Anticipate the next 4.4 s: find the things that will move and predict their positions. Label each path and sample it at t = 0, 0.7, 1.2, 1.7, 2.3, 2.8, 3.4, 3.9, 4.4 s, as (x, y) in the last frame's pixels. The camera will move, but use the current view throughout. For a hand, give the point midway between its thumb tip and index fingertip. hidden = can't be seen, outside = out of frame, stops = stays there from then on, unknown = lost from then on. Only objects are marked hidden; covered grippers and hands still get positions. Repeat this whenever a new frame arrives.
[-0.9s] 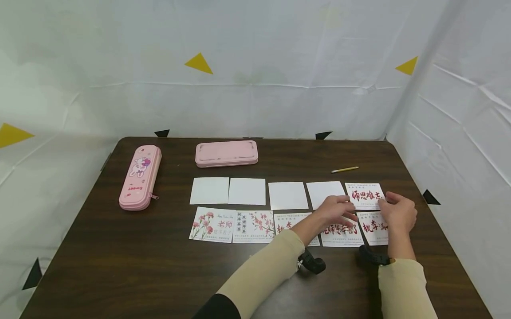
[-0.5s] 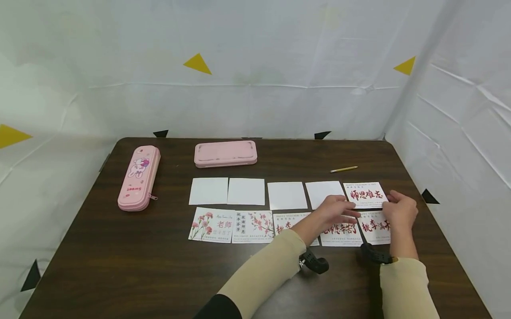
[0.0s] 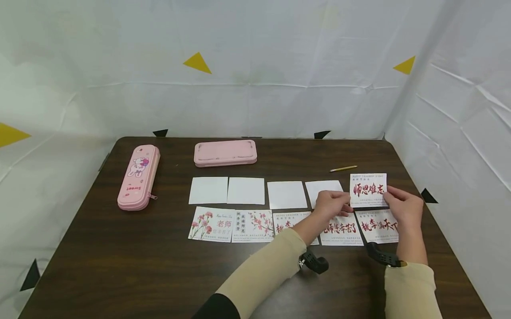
left hand: (348, 194) (344, 188) (341, 190) (340, 193) (345, 196) (351, 198) (352, 197) (350, 194) (310, 189)
right hand: (382, 187) (382, 183) (379, 183) (379, 186) (384, 190) (384, 191) (382, 190) (385, 188) (355, 180)

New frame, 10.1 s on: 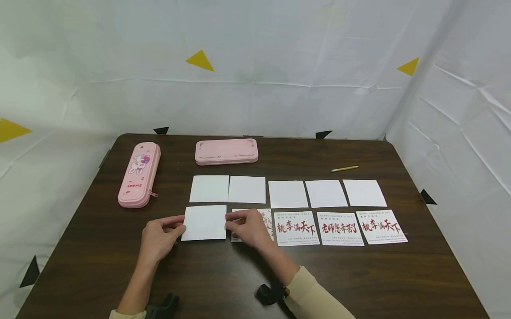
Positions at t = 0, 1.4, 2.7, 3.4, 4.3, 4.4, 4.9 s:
left hand: (190, 219) (191, 216) (235, 223) stops
right hand: (229, 218) (230, 217) (275, 213) stops

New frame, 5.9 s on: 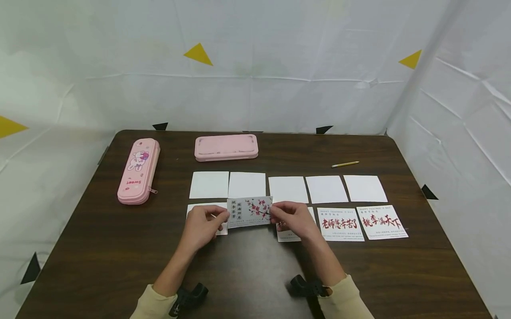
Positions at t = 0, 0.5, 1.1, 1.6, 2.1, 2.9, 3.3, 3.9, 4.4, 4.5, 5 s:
left hand: (232, 212) (232, 212) (233, 218) (233, 220) (234, 220) (235, 219) (246, 218) (281, 227) stops
right hand: (272, 206) (273, 207) (273, 212) (271, 214) (271, 215) (273, 212) (292, 207) (316, 212) stops

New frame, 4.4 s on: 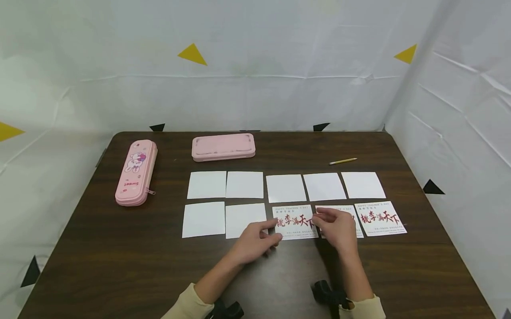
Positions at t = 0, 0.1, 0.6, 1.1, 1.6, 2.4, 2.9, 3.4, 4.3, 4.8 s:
white greeting card with red calligraphy (桃李满天下): (294, 222) (294, 222) (295, 222) (294, 221) (294, 222) (298, 223) (300, 221) (301, 218) (300, 212) (299, 218)
left hand: (281, 224) (280, 223) (279, 222) (279, 222) (279, 221) (278, 217) (278, 215) (280, 212) (281, 212) (280, 218)
right hand: (315, 212) (315, 211) (315, 211) (315, 209) (314, 206) (315, 206) (317, 206) (317, 204) (321, 202) (319, 210)

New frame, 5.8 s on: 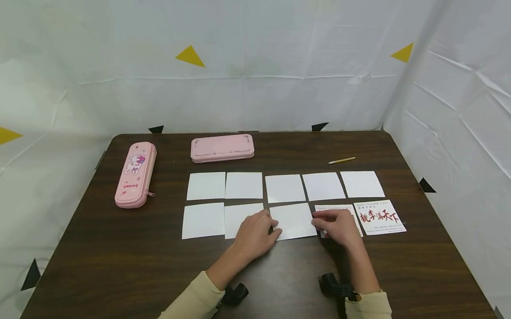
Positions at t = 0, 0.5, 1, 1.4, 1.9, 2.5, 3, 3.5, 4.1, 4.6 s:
white greeting card with red calligraphy (老师您辛苦了): (338, 221) (338, 221) (338, 221) (338, 221) (338, 221) (338, 221) (339, 223) (343, 227) (347, 222) (353, 212)
left hand: (280, 223) (280, 223) (279, 223) (285, 221) (316, 223) (327, 225) (323, 222) (327, 220) (325, 216) (330, 210)
right hand: (313, 216) (313, 216) (314, 216) (322, 212) (354, 210) (357, 213) (356, 214) (354, 213) (359, 206) (370, 198)

